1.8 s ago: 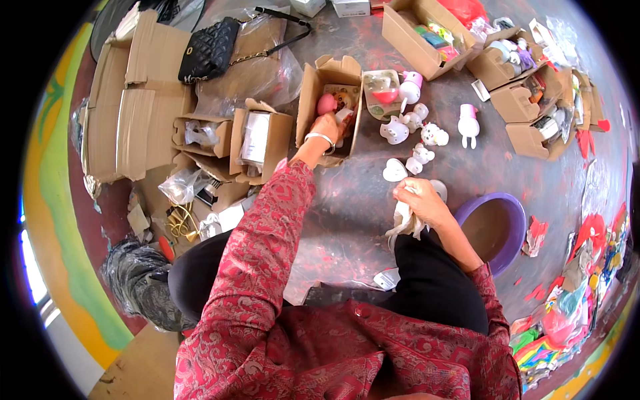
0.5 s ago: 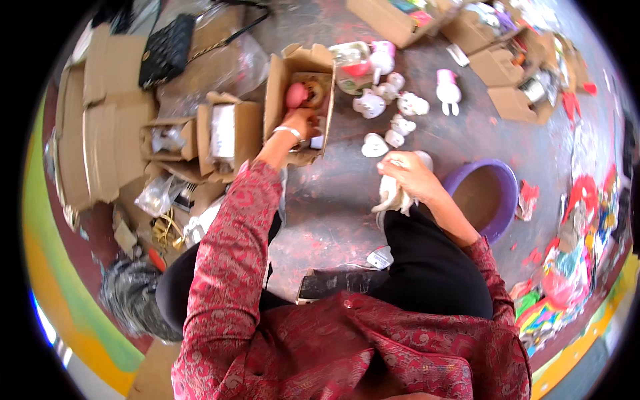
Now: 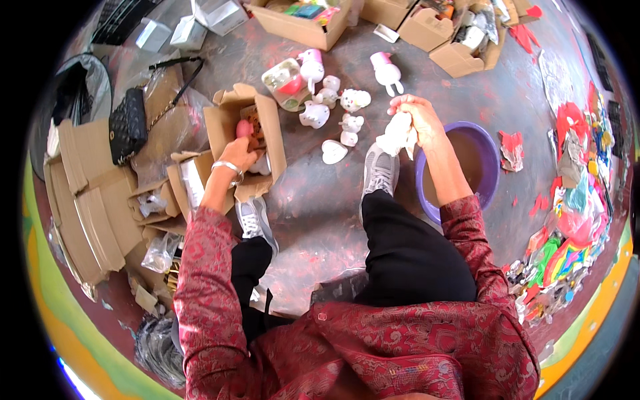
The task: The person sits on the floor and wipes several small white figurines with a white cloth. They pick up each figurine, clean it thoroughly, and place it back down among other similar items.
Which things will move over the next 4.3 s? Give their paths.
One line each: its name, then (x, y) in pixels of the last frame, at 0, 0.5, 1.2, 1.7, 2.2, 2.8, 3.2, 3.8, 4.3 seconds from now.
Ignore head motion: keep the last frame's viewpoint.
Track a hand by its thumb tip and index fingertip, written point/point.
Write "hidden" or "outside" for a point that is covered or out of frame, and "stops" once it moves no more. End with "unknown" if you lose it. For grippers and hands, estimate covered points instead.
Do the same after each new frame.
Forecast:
white cloth: (398, 135) (367, 116) (343, 112) hidden hidden (327, 105) (348, 129) (348, 156) (309, 316)
pink mushroom night light in blister pack: (287, 84) (287, 84) (287, 84) (279, 83) (295, 94) (300, 79) (315, 110) (272, 119) (145, 188)
left hand: (259, 152)/(253, 145) (295, 295)/(294, 271) (297, 276)/(297, 246) (302, 282)/(300, 252) (298, 285)/(298, 255) (301, 283)/(301, 253) (301, 281)/(296, 249) (274, 246)/(182, 158) (114, 207)/(127, 165)
right hand: (397, 108)/(393, 106) (356, 90)/(360, 85) (326, 95)/(331, 87) (285, 89)/(285, 85) (310, 95)/(300, 84) (314, 79)/(317, 74) (328, 102)/(328, 99) (290, 102)/(295, 87) (79, 313)/(122, 160)

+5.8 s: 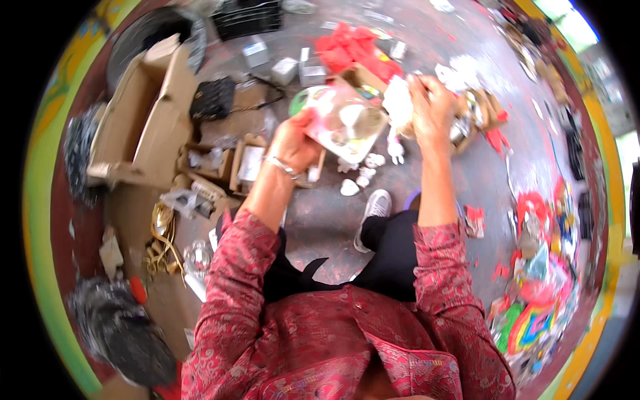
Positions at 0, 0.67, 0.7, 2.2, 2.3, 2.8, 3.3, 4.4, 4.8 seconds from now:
white cloth: (399, 104) (409, 152) (407, 154) (358, 164) (367, 145) (385, 122) (375, 127) (364, 168) (361, 178)
pink mushroom night light in blister pack: (340, 120) (366, 113) (365, 113) (330, 98) (330, 101) (359, 139) (347, 126) (329, 109) (300, 134)
left hand: (311, 107)/(330, 103) (342, 89)/(350, 97) (344, 89)/(350, 98) (341, 120)/(308, 95) (342, 121)/(308, 94) (363, 159)/(347, 124) (352, 143)/(332, 111) (325, 110)/(326, 112) (273, 109)/(297, 108)
right hand: (409, 79)/(410, 86) (391, 110)/(383, 114) (390, 114)/(382, 116) (351, 128)/(360, 131) (371, 109)/(377, 115) (407, 101)/(413, 97) (376, 116)/(376, 114) (342, 126)/(356, 130) (338, 150)/(340, 153)

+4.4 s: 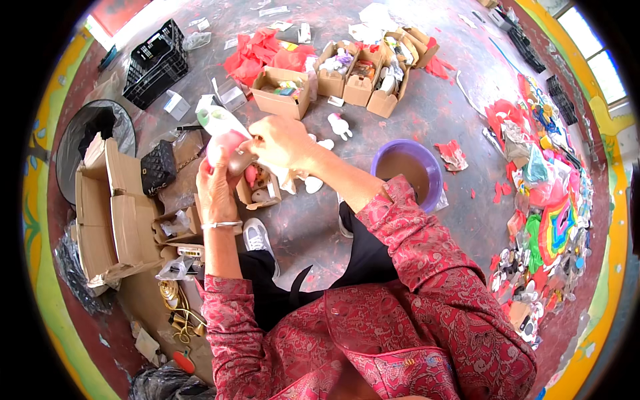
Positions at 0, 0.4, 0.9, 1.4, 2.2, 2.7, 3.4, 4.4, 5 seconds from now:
white cloth: (287, 174) (283, 187) (249, 135) (275, 125) (220, 159) (243, 159) (260, 112) (252, 133) (239, 161)
pink mushroom night light in blister pack: (226, 142) (217, 177) (238, 163) (217, 158) (231, 172) (201, 162) (209, 157) (218, 161) (271, 187)
left hand: (219, 147)/(228, 145) (181, 173)/(203, 156) (210, 157)/(222, 147) (180, 167)/(192, 151) (203, 165)/(219, 148) (172, 174)/(183, 152) (182, 170)/(191, 151) (184, 165)/(200, 144) (238, 169)/(247, 154)
right hand: (245, 149)/(262, 143) (247, 176)/(254, 175) (242, 117)/(247, 117) (269, 88)/(273, 93) (230, 146)/(223, 137) (246, 159)/(240, 158) (267, 98)/(270, 87) (259, 119)/(259, 108) (244, 139)/(236, 133)

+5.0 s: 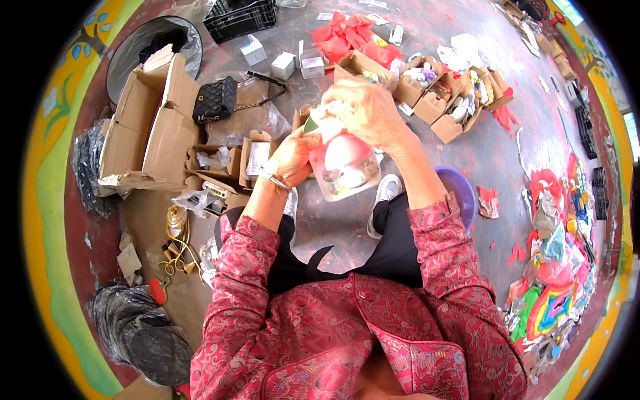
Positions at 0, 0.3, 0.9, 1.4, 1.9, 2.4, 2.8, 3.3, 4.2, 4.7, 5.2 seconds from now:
white cloth: (328, 120) (392, 88) (370, 118) (326, 156) (351, 136) (356, 96) (370, 128) (359, 104) (341, 92) (350, 125) (388, 106)
pink mushroom night light in blister pack: (343, 158) (338, 151) (326, 187) (286, 164) (297, 128) (334, 141) (327, 143) (324, 126) (319, 115) (289, 97) (325, 115)
left hand: (321, 128)/(332, 119) (314, 123)/(329, 122) (326, 141)/(336, 139) (279, 115)/(278, 124) (269, 127)/(284, 120) (313, 130)/(324, 131) (311, 129)/(324, 128) (300, 120)/(310, 117) (290, 112)/(310, 103) (266, 106)/(279, 92) (279, 104)/(298, 101)
right hand: (342, 102)/(337, 94) (398, 77)/(400, 69) (365, 81)/(366, 93) (303, 138)/(307, 133) (336, 105)/(328, 104) (352, 88)/(352, 91) (366, 116)/(365, 115) (361, 97)/(361, 93) (349, 106)/(335, 83) (350, 91)/(345, 100) (367, 92)/(360, 93)

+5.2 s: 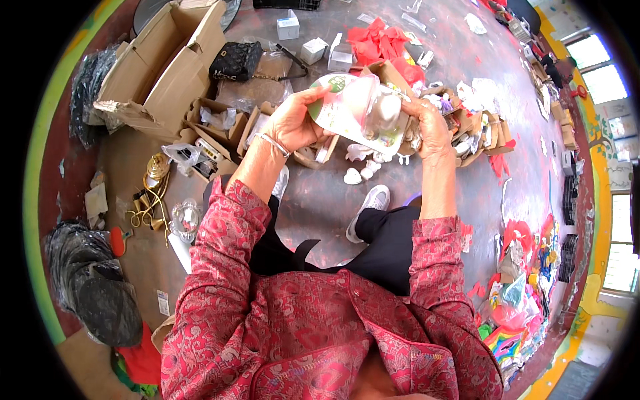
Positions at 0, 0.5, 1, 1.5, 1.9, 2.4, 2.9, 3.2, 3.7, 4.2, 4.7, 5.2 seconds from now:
white cloth: (418, 122) (421, 108) (410, 103) (354, 101) (401, 111) (410, 96) (412, 124) (407, 133) (400, 130) (394, 123) (417, 135) (400, 172)
pink mushroom night light in blister pack: (360, 110) (344, 95) (343, 89) (334, 103) (340, 96) (360, 108) (299, 75) (294, 82) (258, 82) (252, 83) (257, 81) (263, 97)
left hand: (323, 83)/(340, 88) (319, 94)/(333, 95) (319, 97)/(330, 97) (324, 107)/(337, 107) (318, 102)/(328, 101) (335, 105)/(341, 94) (278, 76)/(284, 74) (278, 74)/(281, 76) (242, 70)/(228, 79) (235, 72)/(224, 81) (228, 74)/(230, 77) (240, 105)/(244, 106)
right hand: (404, 102)/(396, 102) (437, 90)/(434, 89) (416, 101)/(419, 98) (360, 120)/(354, 112) (416, 93)/(413, 93) (422, 86)/(421, 83) (431, 94)/(425, 102) (419, 103)/(417, 112) (407, 101)/(407, 107) (396, 96)/(397, 106) (422, 107)/(419, 114) (404, 157)/(402, 160)

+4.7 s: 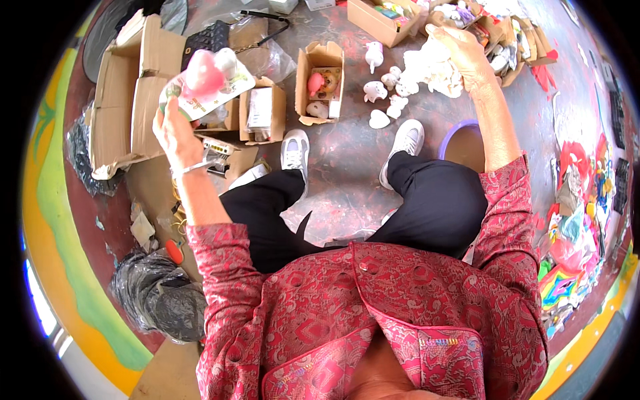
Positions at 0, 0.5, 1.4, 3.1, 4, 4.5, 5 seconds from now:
white cloth: (433, 68) (429, 108) (389, 128) (396, 96) (305, 43) (340, 61) (356, 35)
pink mushroom night light in blister pack: (207, 82) (233, 84) (243, 113) (253, 110) stops
white animal figurine with yellow base: (406, 87) (406, 87) (406, 87) (375, 61) (322, 63) (350, 81) (358, 90)
left hand: (173, 96)/(180, 95) (213, 105)/(219, 102) (238, 130)/(242, 129) (328, 104)/(324, 92) (359, 74)/(349, 31) (396, 90)/(386, 48) (318, 42)/(367, 39)
right hand: (428, 29)/(428, 39) (430, 89)/(429, 92) (389, 113)/(386, 117) (393, 71)/(384, 64) (325, 30)/(334, 20) (358, 39)/(365, 33) (384, 33)/(379, 14)

